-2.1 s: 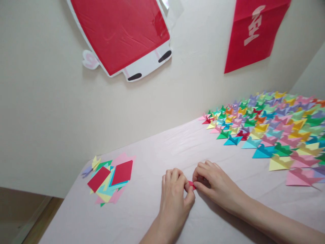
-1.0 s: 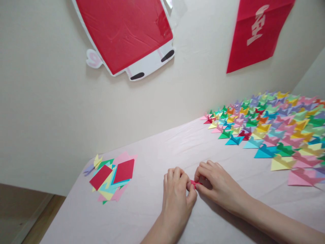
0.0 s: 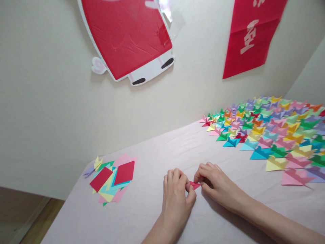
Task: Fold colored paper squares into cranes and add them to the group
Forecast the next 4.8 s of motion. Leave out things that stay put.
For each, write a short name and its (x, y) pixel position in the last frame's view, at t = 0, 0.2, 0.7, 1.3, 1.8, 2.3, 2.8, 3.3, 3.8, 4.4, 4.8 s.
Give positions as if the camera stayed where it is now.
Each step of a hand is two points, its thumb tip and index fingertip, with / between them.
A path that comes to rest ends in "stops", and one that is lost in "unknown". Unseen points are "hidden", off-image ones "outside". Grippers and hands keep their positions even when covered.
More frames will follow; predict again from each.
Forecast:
left hand: (185, 187)/(189, 190) (187, 187)/(189, 190) (184, 189)/(189, 186) (183, 194)/(189, 188) (186, 192)/(191, 186) (187, 187)/(190, 190) (184, 187)/(187, 191) (189, 185)/(189, 184) (189, 186)/(189, 188) (185, 184)/(187, 191) (185, 181)/(188, 188)
right hand: (206, 183)/(197, 186) (198, 183)/(197, 186) (197, 185)/(196, 185) (202, 186)/(196, 189) (199, 188)/(196, 189) (197, 185)/(198, 189) (204, 181)/(205, 185) (197, 184)/(201, 190) (196, 187)/(198, 193) (197, 187)/(198, 189) (198, 183)/(200, 189)

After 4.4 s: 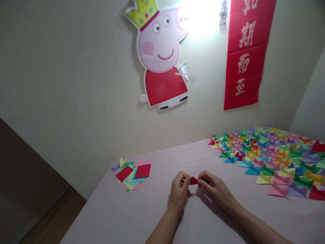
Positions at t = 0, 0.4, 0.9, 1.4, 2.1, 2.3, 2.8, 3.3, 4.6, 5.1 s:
left hand: (190, 175)/(191, 183) (190, 176)/(192, 183) (191, 180)/(192, 179) (192, 182)/(195, 185) (191, 181)/(193, 184) (190, 179)/(190, 177) (187, 182)/(192, 180) (186, 189)/(195, 189) (189, 180)/(191, 183) (190, 180)/(191, 183)
right hand: (198, 180)/(199, 184) (199, 178)/(201, 184) (200, 177)/(200, 183) (196, 179)/(199, 182) (197, 181)/(201, 186) (198, 181)/(194, 178) (201, 185)/(198, 187) (196, 184)/(194, 190) (196, 179)/(195, 182) (195, 182)/(196, 182)

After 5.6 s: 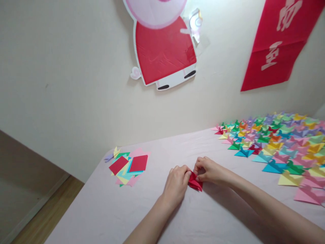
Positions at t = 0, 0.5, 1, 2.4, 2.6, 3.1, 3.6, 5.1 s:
left hand: (189, 172)/(192, 178) (189, 171)/(193, 177) (191, 170)/(193, 176) (199, 172)/(196, 170) (195, 173)/(196, 170) (198, 200)/(197, 181) (204, 200)/(197, 177) (209, 203)/(198, 179)
right hand: (199, 178)/(196, 177) (196, 175)/(195, 177) (198, 176)/(198, 178) (197, 171)/(195, 172) (197, 170)/(196, 171) (195, 174)/(193, 174) (199, 168)/(195, 170) (200, 167)/(196, 159)

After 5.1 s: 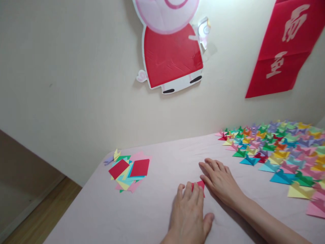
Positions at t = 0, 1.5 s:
partly folded red origami paper: (200, 187) (196, 193)
left hand: (216, 214)/(203, 187) (209, 233)/(192, 199)
right hand: (204, 174)/(200, 166) (195, 184)/(189, 173)

